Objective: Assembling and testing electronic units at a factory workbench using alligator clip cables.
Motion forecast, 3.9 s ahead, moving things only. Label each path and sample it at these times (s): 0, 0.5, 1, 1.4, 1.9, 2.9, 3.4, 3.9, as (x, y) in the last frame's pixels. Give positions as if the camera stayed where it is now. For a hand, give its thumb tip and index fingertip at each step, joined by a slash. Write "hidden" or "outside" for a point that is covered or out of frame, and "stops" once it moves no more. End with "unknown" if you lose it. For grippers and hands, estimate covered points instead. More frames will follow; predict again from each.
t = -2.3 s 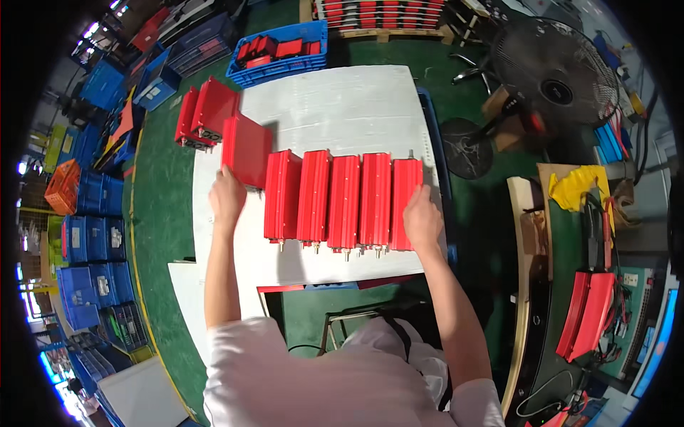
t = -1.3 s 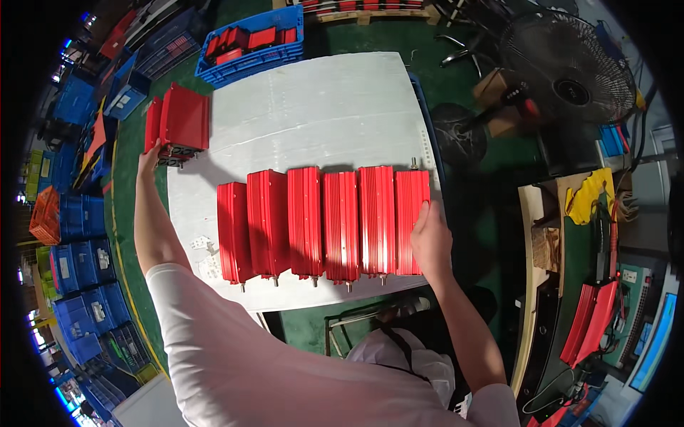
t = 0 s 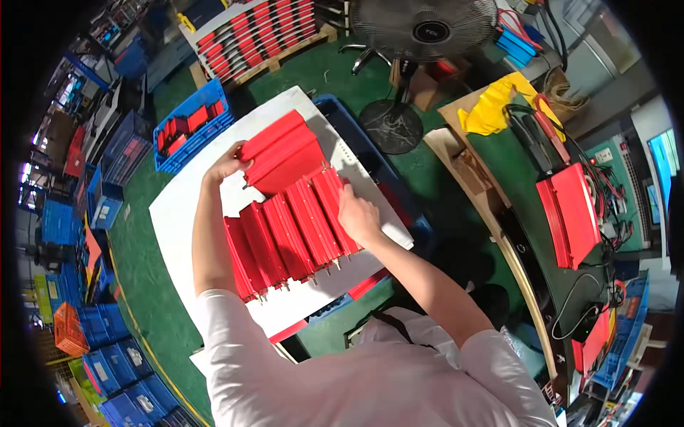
pair of red power inverters: (282, 154) (282, 151) (300, 161) stops
left hand: (248, 164)/(244, 144) (246, 163)/(243, 138) (369, 164)/(363, 172) (535, 190)/(511, 212) (539, 202)/(517, 215) (534, 182)/(513, 202) (532, 167)/(511, 193) (527, 163)/(509, 187)
right hand: (336, 195)/(342, 196) (422, 262)/(419, 253) (485, 343)/(486, 344) (469, 357)/(463, 357) (462, 378)/(456, 373) (457, 379)/(454, 372) (457, 374)/(453, 369) (492, 368)/(493, 365)

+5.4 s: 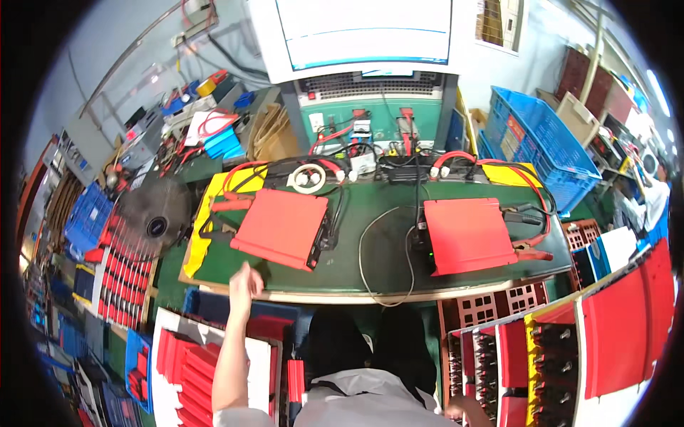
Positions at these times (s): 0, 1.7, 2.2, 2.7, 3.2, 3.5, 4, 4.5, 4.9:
left hand: (240, 267)/(253, 291) (299, 425)/(298, 426) (339, 400)/(346, 395) (332, 400)/(340, 396) (316, 380)/(311, 385) (299, 392)/(288, 393) (264, 307)/(256, 321) (279, 202)/(276, 227) (265, 199)/(263, 226)
right hand: (442, 417)/(446, 415) outside (391, 405)/(395, 401) (384, 401)/(383, 396) (383, 404)/(386, 402) (389, 403)/(388, 401) (431, 278)/(446, 285) (468, 232)/(474, 248) (473, 233)/(479, 250)

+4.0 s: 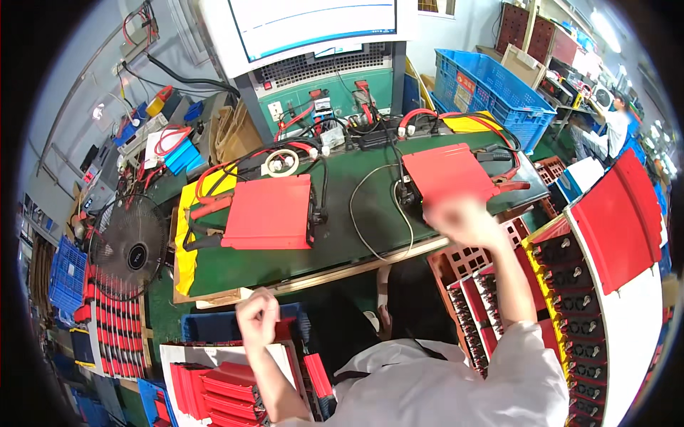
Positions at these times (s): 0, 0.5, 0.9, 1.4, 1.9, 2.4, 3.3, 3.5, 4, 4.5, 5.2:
left hand: (271, 299)/(267, 317) (258, 191)/(260, 216) (242, 193)/(246, 220) (242, 189)/(247, 212) (241, 186)/(247, 208) (240, 184)/(247, 204) (243, 183)/(250, 205) (242, 184)/(250, 205) (253, 217)/(261, 241) (355, 369)/(358, 365) (373, 370)/(374, 367)
right hand: (425, 220)/(440, 224) (442, 176)/(452, 190) (448, 176)/(456, 190) (446, 173)/(455, 189) (442, 174)/(451, 189) (441, 175)/(447, 186) (438, 184)/(447, 195) (439, 183)/(448, 193) (439, 182)/(443, 186) (443, 185)/(452, 186) (408, 367)/(407, 363)

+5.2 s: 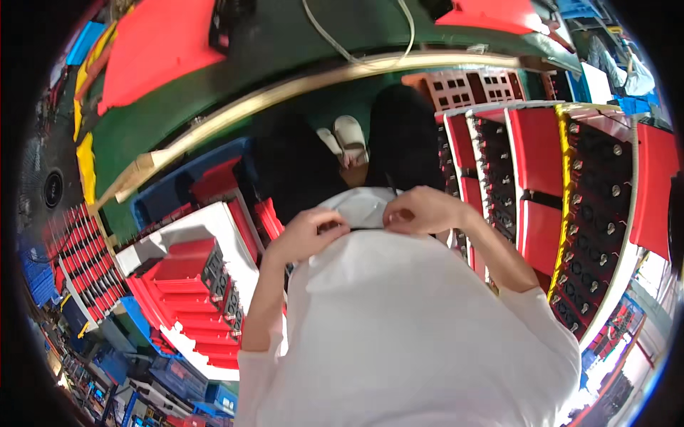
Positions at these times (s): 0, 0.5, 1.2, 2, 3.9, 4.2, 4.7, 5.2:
left hand: (342, 232)/(343, 226) (341, 228)/(342, 225) (234, 79)/(206, 60) (199, 32)/(185, 24) (197, 39)/(184, 26) stops
right hand: (389, 231)/(387, 223) (384, 224)/(382, 223) (445, 45)/(443, 48) (474, 0)/outside outside outside outside outside

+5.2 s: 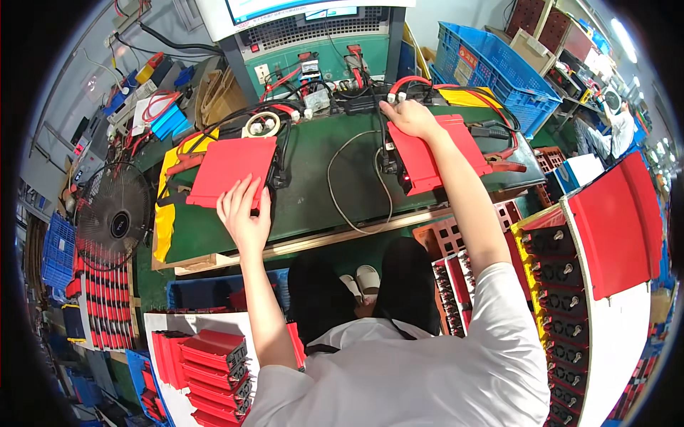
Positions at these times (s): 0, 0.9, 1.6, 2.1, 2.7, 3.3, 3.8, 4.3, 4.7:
red power inverter: (436, 154) (436, 154) (436, 149) (420, 147) (420, 150) stops
grey USB cable: (331, 194) (331, 194) (331, 194) (331, 194) (331, 194) (331, 194) (347, 221) (340, 239) (323, 262)
left hand: (262, 193)/(256, 182) (259, 246)/(233, 221) (254, 249)/(233, 223) (307, 217)/(304, 202) (359, 155)/(352, 141) (357, 131)/(358, 125) (368, 132)/(367, 134) (328, 162)/(334, 153) (334, 186)/(336, 175)
right hand: (378, 106)/(396, 123) (391, 103)/(397, 108) (436, 184)/(430, 166) (403, 178)/(403, 164) (484, 152)/(482, 127) (469, 135)/(466, 121) (393, 178)/(397, 159) (406, 195)/(406, 168) (420, 211)/(424, 211)

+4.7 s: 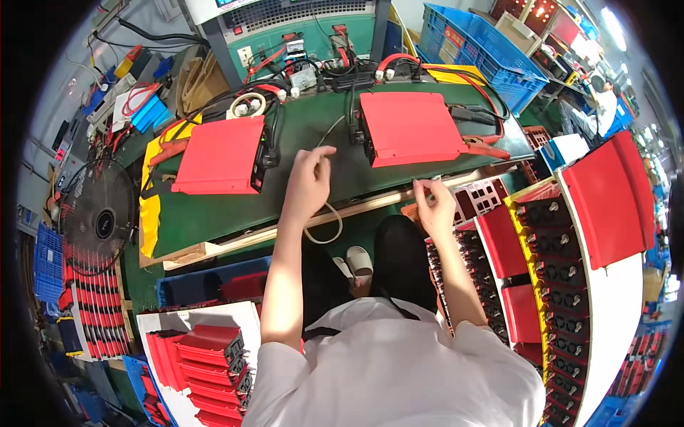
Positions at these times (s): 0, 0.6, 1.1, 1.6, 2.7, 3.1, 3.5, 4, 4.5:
grey USB cable: (318, 241) (293, 217) (291, 220) (292, 219) (293, 219) (300, 171) (307, 225) (305, 214) (307, 213)
left hand: (325, 163)/(327, 152) (349, 203)/(344, 168) (348, 203)/(340, 168) (348, 204)/(343, 167) (350, 194)/(336, 168) (311, 201)/(306, 178) (268, 242)/(236, 239) (284, 238)/(244, 233) (290, 239)/(247, 233)
right hand: (413, 186)/(417, 185) (441, 183)/(444, 184) (444, 182)/(445, 183) (445, 180)/(445, 182) (384, 206)/(381, 201) (316, 211)/(312, 200) (276, 175)/(286, 171) (266, 175)/(270, 166) (267, 177)/(250, 162)

